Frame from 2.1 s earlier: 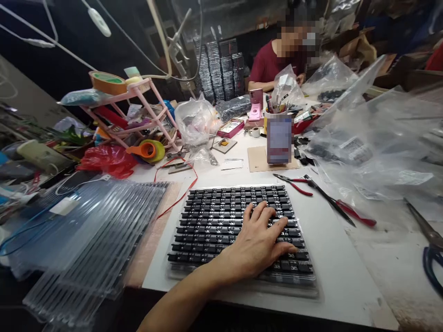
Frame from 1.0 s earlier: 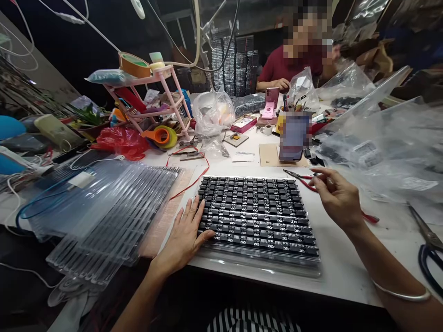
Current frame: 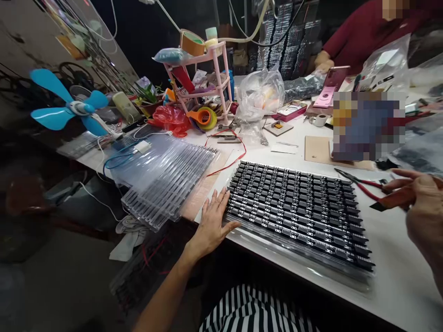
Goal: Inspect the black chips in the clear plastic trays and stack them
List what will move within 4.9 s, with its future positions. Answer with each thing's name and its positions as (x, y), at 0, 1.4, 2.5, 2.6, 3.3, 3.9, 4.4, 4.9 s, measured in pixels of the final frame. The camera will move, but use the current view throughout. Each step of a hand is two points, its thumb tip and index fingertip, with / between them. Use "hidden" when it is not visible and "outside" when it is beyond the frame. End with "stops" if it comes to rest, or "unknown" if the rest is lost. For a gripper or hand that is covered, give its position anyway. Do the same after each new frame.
orange utility knife: (400, 196) (395, 187) (391, 188) (393, 189) (398, 187) (398, 187) (397, 186) (406, 182)
left hand: (240, 223)/(229, 192) (257, 230)/(247, 188) (283, 240)/(276, 198) (283, 241)/(277, 198) (296, 244)/(295, 200) (248, 183)/(247, 170) (242, 169)/(237, 156) (228, 158)/(230, 158)
right hand: (419, 174)/(387, 184) (390, 180)/(397, 164) (390, 180)/(391, 165) (391, 181)/(392, 164) (399, 181)/(397, 163) (392, 179)/(398, 163) (389, 177)/(400, 164) (394, 174)/(399, 167)

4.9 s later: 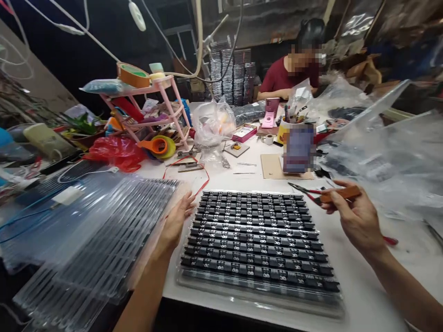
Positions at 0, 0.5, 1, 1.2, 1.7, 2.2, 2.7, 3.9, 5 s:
orange utility knife: (339, 195) (332, 196) hidden hidden hidden hidden hidden (335, 195) (329, 195)
clear plastic tray of black chips: (254, 232) (254, 232) (254, 232) (255, 231) (251, 244) (249, 245) (244, 247) (259, 247) (259, 247)
left hand: (187, 196)/(192, 192) (192, 195)/(195, 190) (191, 194)/(196, 189) (193, 191)/(199, 188) (194, 194)/(198, 194) (196, 196)/(198, 193) (198, 197)/(200, 197) (277, 232)/(276, 211) (325, 244)/(311, 214)
right hand: (329, 190)/(331, 181) (326, 193)/(316, 194) (315, 193)/(304, 198) (316, 193)/(306, 198) (315, 194)/(309, 200) (314, 200)/(304, 197) (330, 189)/(316, 190) (334, 186)/(327, 185) (326, 188)/(324, 190)

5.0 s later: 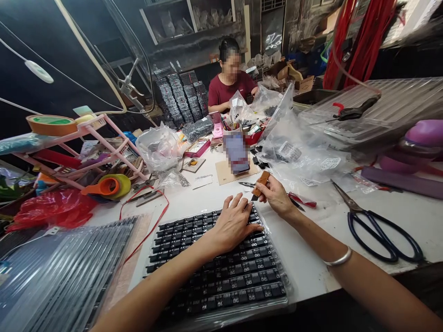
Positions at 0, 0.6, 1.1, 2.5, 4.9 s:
orange utility knife: (260, 186) (262, 185) (264, 187) (257, 195) (260, 192)
left hand: (264, 230)/(253, 207) (266, 226)/(254, 207) (149, 267)/(154, 242) (113, 290)/(118, 268) unknown
right hand: (255, 182)/(258, 183) (256, 181)/(260, 182) (261, 193)/(258, 189) (257, 200)/(258, 199) (255, 198)/(254, 193)

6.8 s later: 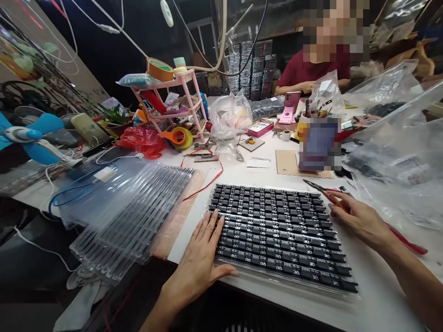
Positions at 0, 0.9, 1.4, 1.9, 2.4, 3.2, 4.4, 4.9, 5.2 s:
orange utility knife: hidden (291, 184) (290, 187) (299, 180) (328, 173) (246, 163) (423, 258) (413, 288) (417, 289)
left hand: (236, 270)/(225, 217) (306, 248)/(285, 211) (306, 247)/(285, 212) (309, 250)/(286, 212) (201, 220)/(204, 208) (245, 209)/(238, 187) (192, 234)/(234, 227) unknown

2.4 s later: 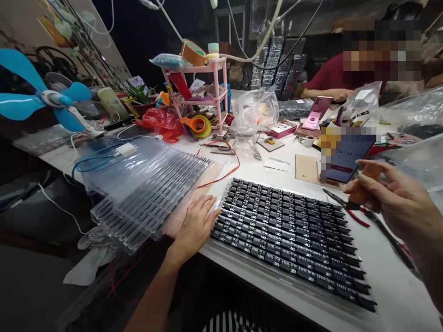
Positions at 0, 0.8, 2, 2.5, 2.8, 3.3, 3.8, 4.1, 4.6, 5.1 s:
orange utility knife: (363, 185) (270, 161) outside (438, 318) (442, 319) outside (429, 305) (425, 303) (419, 293) (423, 293)
left hand: (218, 209)/(220, 198) (263, 207)/(256, 184) (242, 219)/(268, 221) unknown
right hand: (356, 175)/(355, 168) (257, 161)/(264, 150) outside (439, 302)/outside outside outside (411, 288)/(403, 275) (415, 293)/(413, 276) (410, 281)/(408, 264) (423, 287)/(401, 276)

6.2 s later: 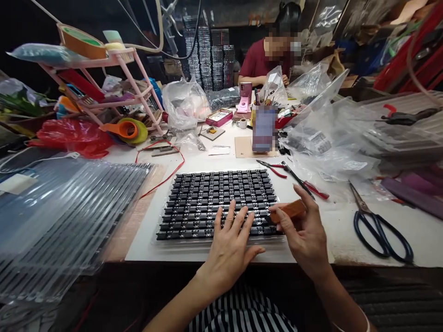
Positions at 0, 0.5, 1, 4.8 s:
orange utility knife: (287, 212) (265, 192) (263, 188) (319, 214)
right hand: (278, 215)/(292, 188) (259, 192)/(266, 170) (257, 188)/(266, 173) (277, 221)/(276, 204)

